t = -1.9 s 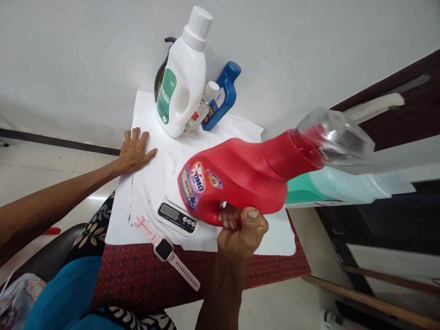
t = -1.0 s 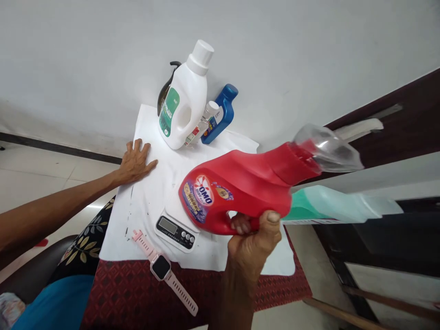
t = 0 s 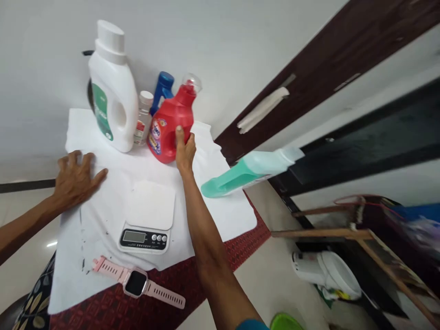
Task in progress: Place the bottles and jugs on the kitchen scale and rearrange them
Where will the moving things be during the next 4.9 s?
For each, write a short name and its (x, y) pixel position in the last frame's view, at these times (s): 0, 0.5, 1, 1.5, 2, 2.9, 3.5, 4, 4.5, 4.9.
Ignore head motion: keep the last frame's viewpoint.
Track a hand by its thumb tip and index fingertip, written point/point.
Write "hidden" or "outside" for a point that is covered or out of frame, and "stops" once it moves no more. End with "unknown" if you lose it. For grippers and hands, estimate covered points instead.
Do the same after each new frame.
translucent green detergent jug: (246, 173) (252, 173) (259, 195) (278, 234) (187, 187) (184, 175) (220, 170) (213, 146) (201, 126) (193, 112)
right hand: (179, 127)/(180, 137) (227, 173)/(239, 176) (259, 191)/(249, 207) (363, 305)/(282, 284) (237, 220)/(210, 236) (266, 218)/(246, 193) (240, 179)/(234, 199) (229, 138)/(223, 150) unknown

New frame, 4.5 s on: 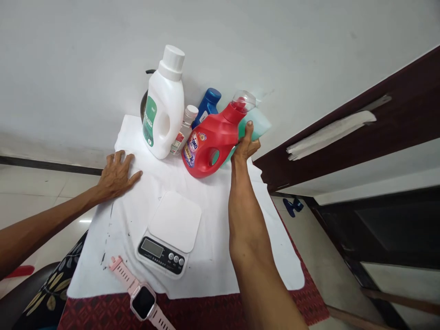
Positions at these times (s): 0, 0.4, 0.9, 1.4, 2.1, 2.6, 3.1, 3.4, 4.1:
red OMO detergent jug: (212, 141) (212, 142) (218, 157) (281, 211) (226, 210) (223, 209) (226, 205) (294, 243) hidden
translucent green detergent jug: (244, 142) (238, 125) stops

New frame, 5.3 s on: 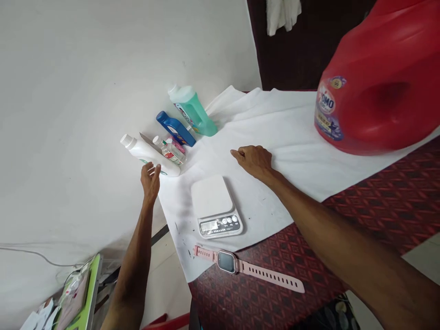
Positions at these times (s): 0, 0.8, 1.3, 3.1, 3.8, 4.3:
white detergent jug: (153, 156) (150, 178) (156, 177) (183, 166) (287, 75) (286, 82)
left hand: (158, 166)/(153, 165) (141, 177)/(143, 191) (136, 193)/(143, 210) (163, 170)/(158, 190) (266, 62)/(255, 97) (240, 94)/(238, 113)
right hand: (233, 152)/(241, 163) (234, 153)/(238, 159) (237, 153)/(242, 158) (299, 206)/(302, 217) (303, 202)/(302, 215) (301, 202)/(314, 225)

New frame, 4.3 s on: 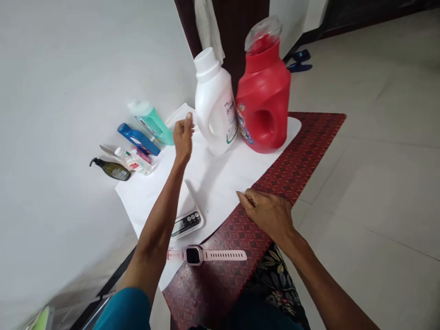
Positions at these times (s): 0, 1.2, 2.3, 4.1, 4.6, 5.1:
small clear bottle with white cap: (134, 161) (128, 173) (157, 193) (239, 132) stops
pink wet wipes pack: (143, 156) (143, 156) (143, 156) hidden (141, 158) (144, 166)
left hand: (187, 113)/(188, 127) (138, 170)/(133, 170) (164, 202)/(151, 179) unknown

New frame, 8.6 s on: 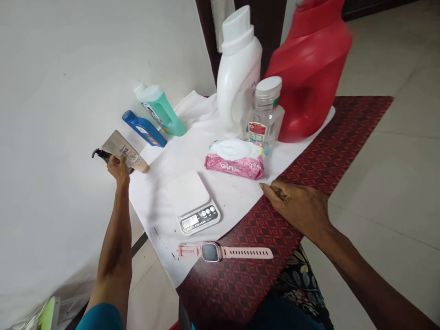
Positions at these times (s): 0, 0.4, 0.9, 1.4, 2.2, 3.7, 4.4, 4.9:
blue plastic bottle: (145, 129) (145, 129) (145, 129) (145, 129) (145, 129) (143, 127) (142, 154) (138, 170)
beige cosmetic tube: hidden (148, 163) (163, 169) (163, 167) (208, 97) stops

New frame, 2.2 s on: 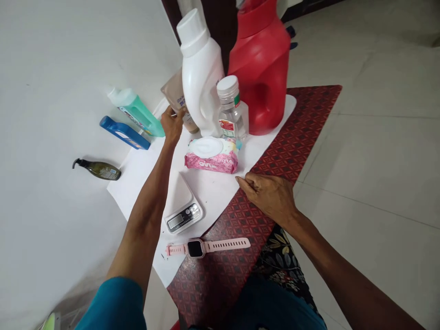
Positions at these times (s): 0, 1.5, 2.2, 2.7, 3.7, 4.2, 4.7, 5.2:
blue plastic bottle: (125, 134) (124, 134) (124, 162) (119, 179) (145, 183) (153, 182) (271, 132) (265, 114)
left hand: (184, 109)/(182, 108) (134, 133)/(127, 127) (119, 169)/(109, 166) (120, 182)/(110, 181) (148, 199)/(128, 185) (150, 190)/(136, 180) (268, 148)/(239, 142) (276, 137)/(234, 124)
right hand: (239, 178)/(250, 193) (238, 177)/(252, 193) (238, 178)/(254, 193) (236, 178)/(251, 193) (238, 178)/(251, 193) (253, 168)/(257, 179) (280, 181)/(310, 148) (245, 170)/(273, 144)

